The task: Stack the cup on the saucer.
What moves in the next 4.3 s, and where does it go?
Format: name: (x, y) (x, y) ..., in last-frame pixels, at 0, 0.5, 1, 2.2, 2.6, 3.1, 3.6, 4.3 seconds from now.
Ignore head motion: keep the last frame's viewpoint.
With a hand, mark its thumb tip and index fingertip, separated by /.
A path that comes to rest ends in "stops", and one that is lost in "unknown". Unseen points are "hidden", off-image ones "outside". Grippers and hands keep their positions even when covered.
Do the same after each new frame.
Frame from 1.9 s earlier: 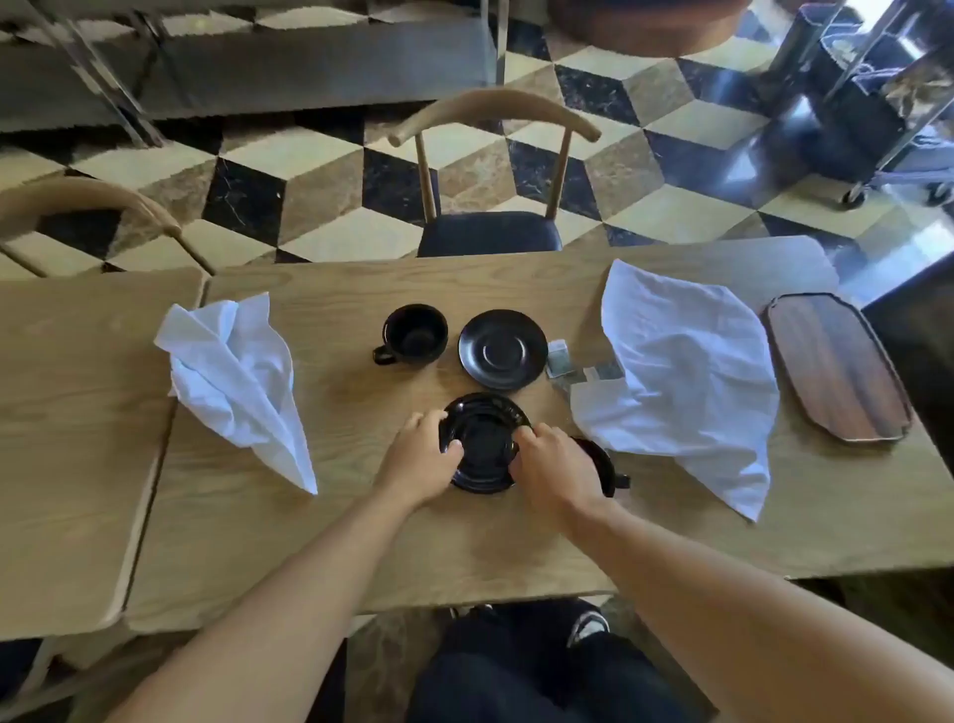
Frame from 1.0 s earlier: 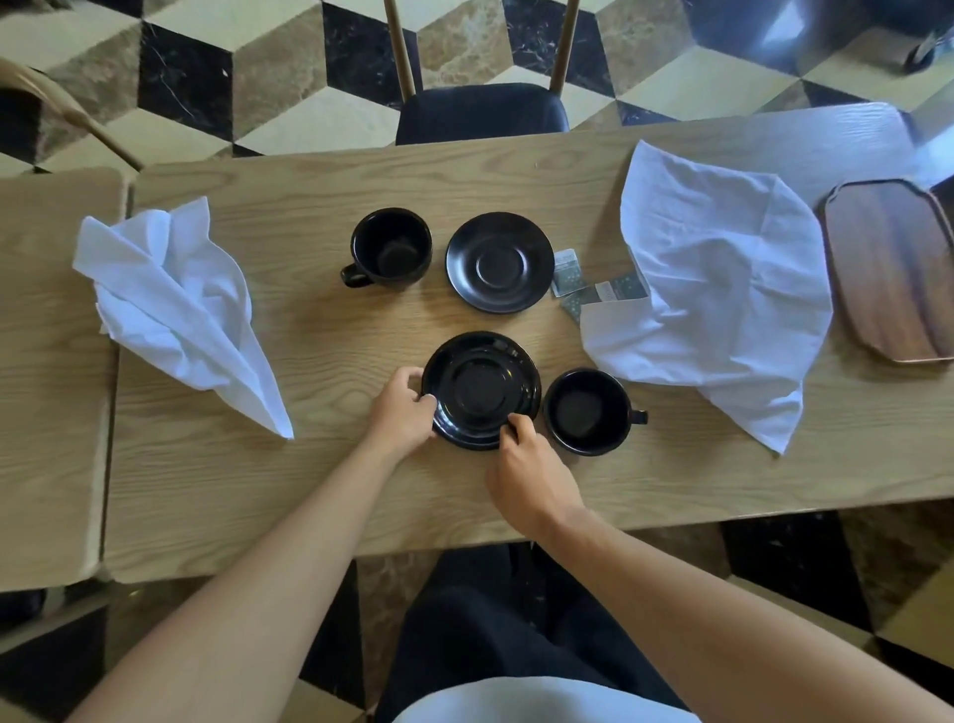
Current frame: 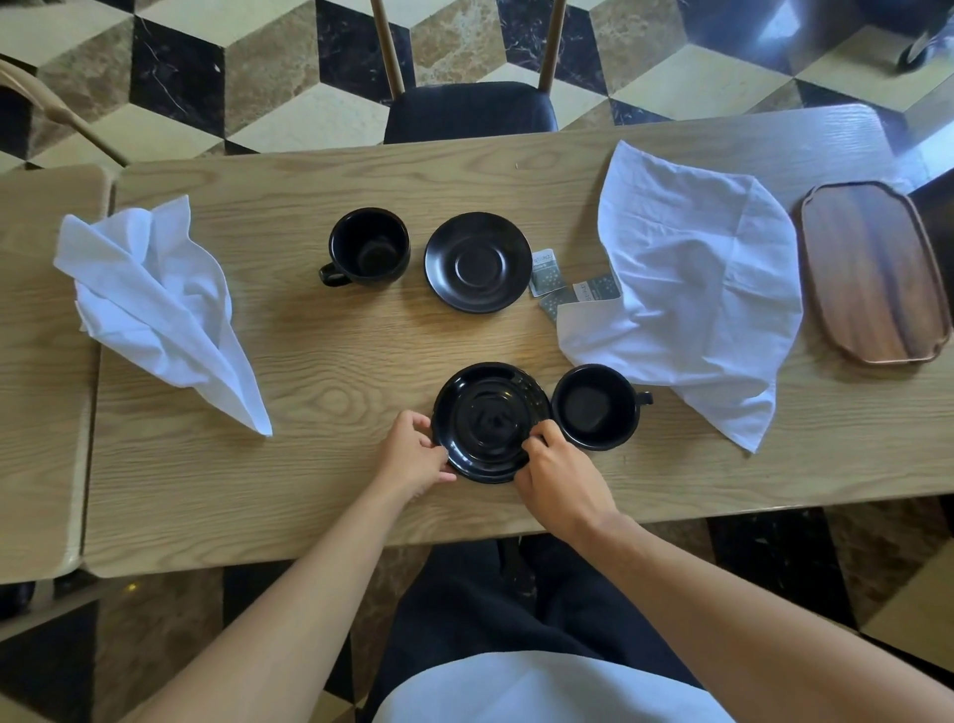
glossy black saucer: (492, 422) (492, 422) (492, 422) (492, 422) (492, 421) (516, 424) (524, 429) (524, 429)
matte black saucer: (479, 262) (479, 262) (478, 262) (498, 212) stops
left hand: (446, 450)/(432, 428) (430, 352)/(427, 341) (431, 294)/(438, 285) (456, 268)/(469, 274) (450, 389)/(450, 390) (463, 411)/(472, 391) (393, 350)/(396, 350) (332, 282)/(333, 263)
right hand: (525, 465)/(525, 468) (522, 347)/(516, 337) (537, 259)/(534, 241) (549, 226)/(552, 211) (526, 337)/(511, 336) (549, 344)/(543, 349) (515, 314)/(499, 307) (412, 244)/(406, 249)

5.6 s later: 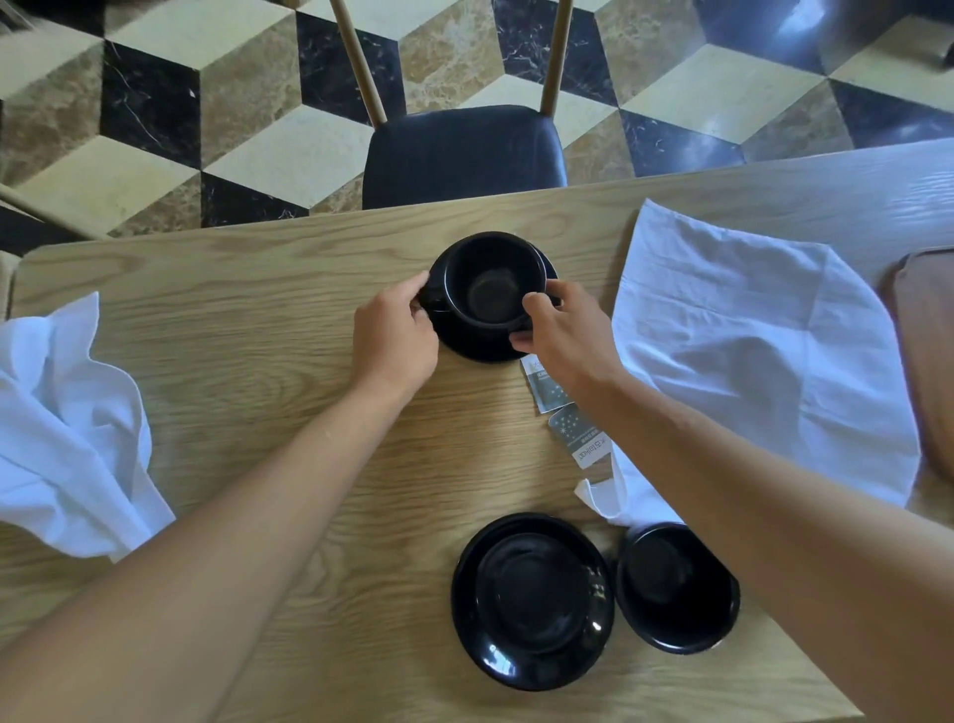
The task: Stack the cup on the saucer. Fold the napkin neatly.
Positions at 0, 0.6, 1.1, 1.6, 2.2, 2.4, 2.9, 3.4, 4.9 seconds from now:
black cup: (677, 587) (677, 587) (680, 586) (665, 589) (532, 609) (534, 607) stops
white cloth napkin: (67, 440) (67, 440) (67, 440) (67, 440) (67, 440) (67, 440) (67, 440) (67, 440) (57, 422)
left hand: (415, 312)/(415, 267) (568, 522)/(584, 530) (622, 567)/(621, 586) (602, 565)/(629, 566) (480, 591)/(483, 572) (481, 588)/(482, 565) (480, 585)/(480, 560) (409, 614)/(419, 592) (35, 598)/(32, 586)
right hand: (537, 297)/(533, 290) (734, 520)/(708, 504) (741, 591)/(752, 560) (702, 593)/(706, 563) (583, 616)/(581, 594) (584, 612)/(580, 588) (575, 613)/(584, 579) (599, 575)/(579, 548) (47, 625)/(49, 618)

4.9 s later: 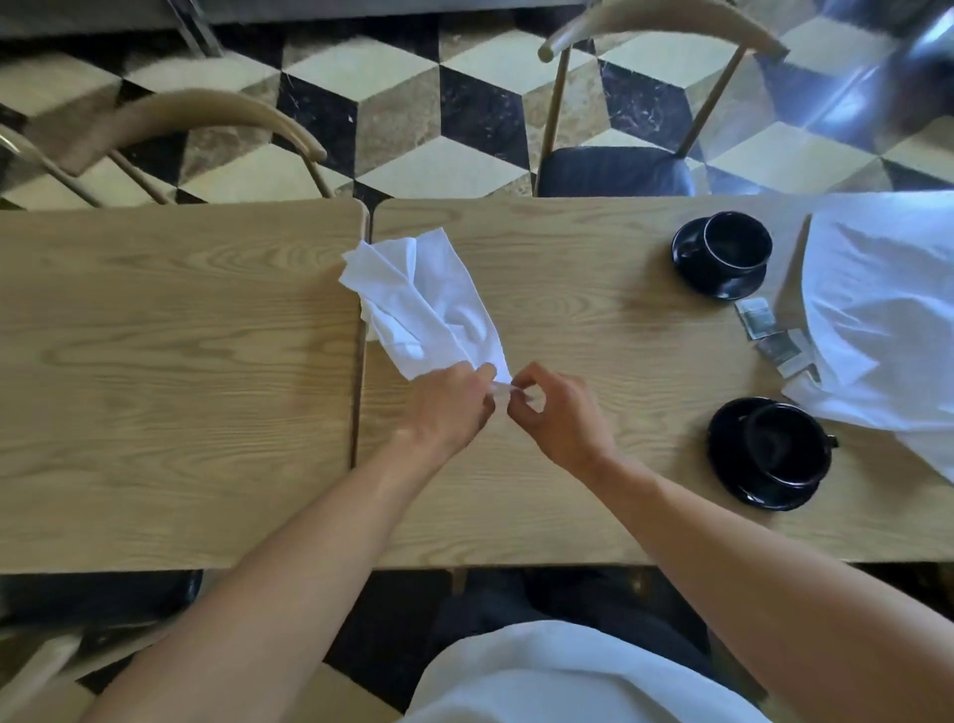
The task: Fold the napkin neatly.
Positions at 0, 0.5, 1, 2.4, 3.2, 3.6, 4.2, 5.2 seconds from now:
white cloth napkin: (425, 309) (482, 274) (534, 269) (507, 339) (495, 415) (493, 422) (491, 415) (491, 413)
left hand: (486, 389)/(476, 385) (420, 246)/(398, 260) (484, 277)/(443, 257) (314, 359)/(316, 371) (347, 371)/(348, 391) (354, 359)/(351, 377) (417, 400)/(393, 376) (469, 427)/(439, 383)
right hand: (515, 397)/(518, 392) (637, 148)/(624, 136) (718, 0)/outside (720, 275)/(719, 286) (621, 315)/(619, 326) (612, 324)/(614, 334) (527, 377)/(536, 349) (542, 395)/(551, 352)

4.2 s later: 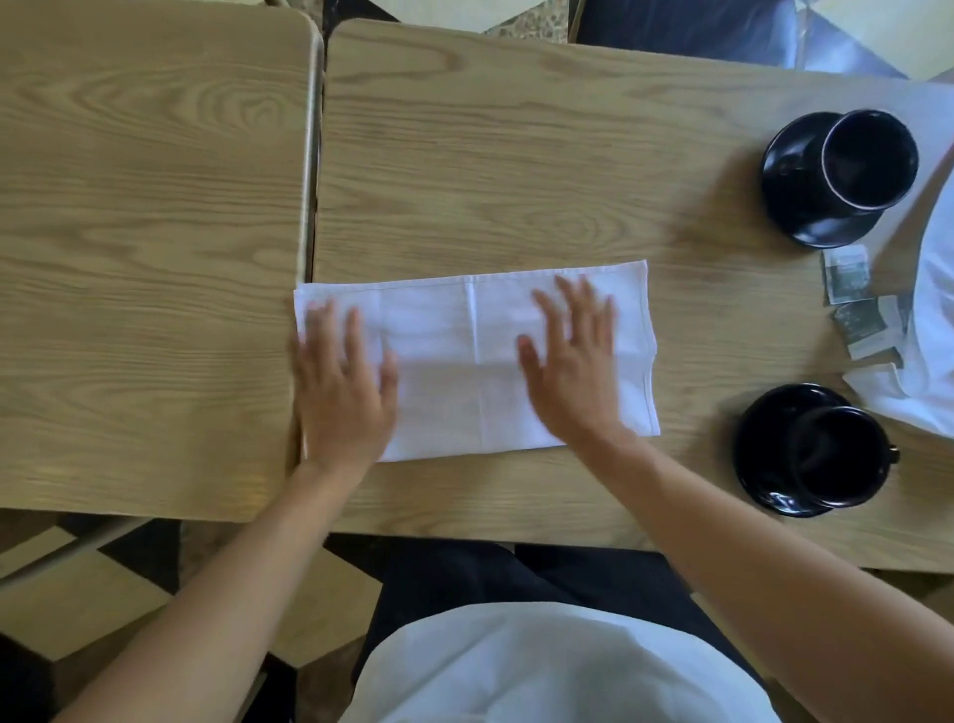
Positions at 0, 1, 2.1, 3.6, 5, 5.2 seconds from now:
white cloth napkin: (477, 362) (476, 364) (475, 365) (492, 376) (699, 108) (529, 328)
left hand: (381, 351)/(350, 313) (447, 389)/(411, 328) (610, 450)/(622, 434) (650, 427)/(648, 428) unknown
right hand: (529, 334)/(545, 295) (544, 357)/(565, 299) (644, 430)/(656, 414) (667, 436)/(652, 408) unknown

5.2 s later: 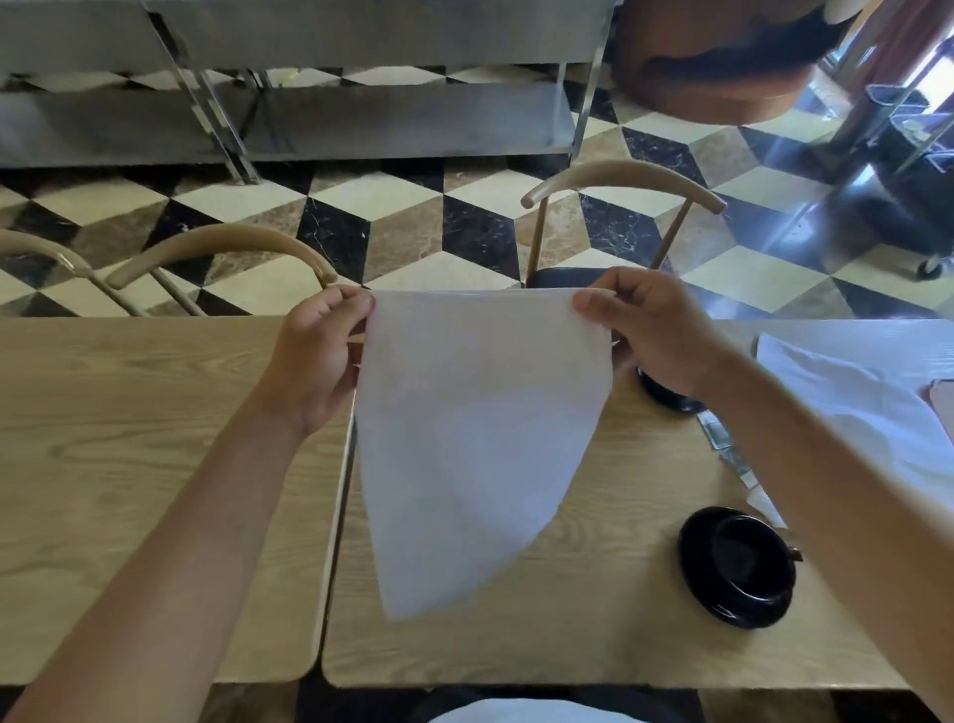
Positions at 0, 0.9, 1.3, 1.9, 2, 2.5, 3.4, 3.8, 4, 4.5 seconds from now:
white cloth napkin: (477, 425) (487, 476) (486, 498) (485, 504) (485, 504) (484, 502) (489, 503) (486, 505) (487, 483) (487, 330)
left hand: (370, 295)/(382, 310) (422, 445)/(422, 447) (419, 550)/(413, 535) (418, 562)/(414, 551) (417, 562)/(414, 550) (454, 492)/(452, 466) (465, 474)/(449, 441) (431, 450)/(435, 446) (436, 430)/(439, 427) (419, 336)/(415, 330)
right hand: (574, 296)/(579, 312) (556, 440)/(550, 449) (546, 554)/(551, 547) (549, 562)/(550, 569) (550, 562)/(552, 569) (483, 490)/(481, 465) (529, 458)/(530, 433) (545, 456)/(542, 445) (548, 434)/(547, 430) (564, 340)/(559, 329)

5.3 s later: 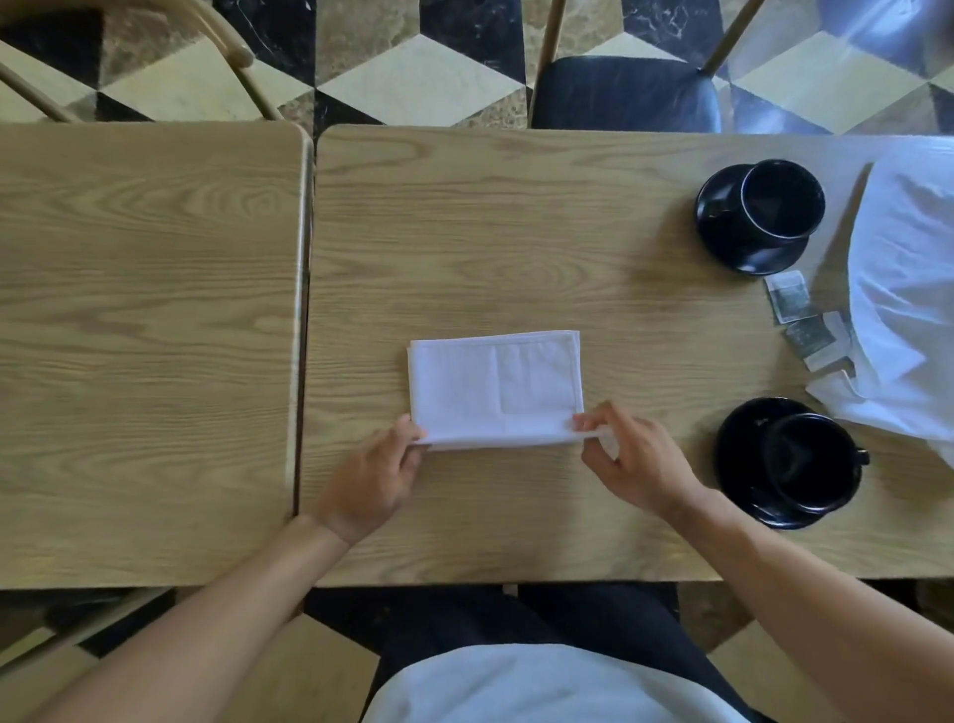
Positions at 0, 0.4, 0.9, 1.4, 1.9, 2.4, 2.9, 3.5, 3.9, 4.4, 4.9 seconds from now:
white cloth napkin: (496, 391) (497, 376) (499, 373) (495, 372) (497, 375) (496, 378) (495, 380) (488, 380) (502, 326) (485, 292) (492, 413)
left hand: (421, 443)/(420, 427) (413, 355)/(412, 358) (409, 350)/(386, 338) (488, 383)/(479, 336) (478, 399)/(463, 346) (517, 442)/(530, 409) (570, 422)/(560, 418) (560, 398)/(558, 387) (479, 311)/(477, 302) (460, 358)/(462, 323) (464, 487)/(471, 464)
right hand: (589, 436)/(587, 421) (575, 348)/(571, 340) (586, 337)/(600, 326) (504, 366)/(518, 318) (542, 354)/(537, 317) (581, 363)/(580, 342) (603, 403)/(592, 424) (597, 414)/(573, 362) (539, 327)/(552, 312) (529, 347)/(526, 311) (536, 478)/(527, 445)

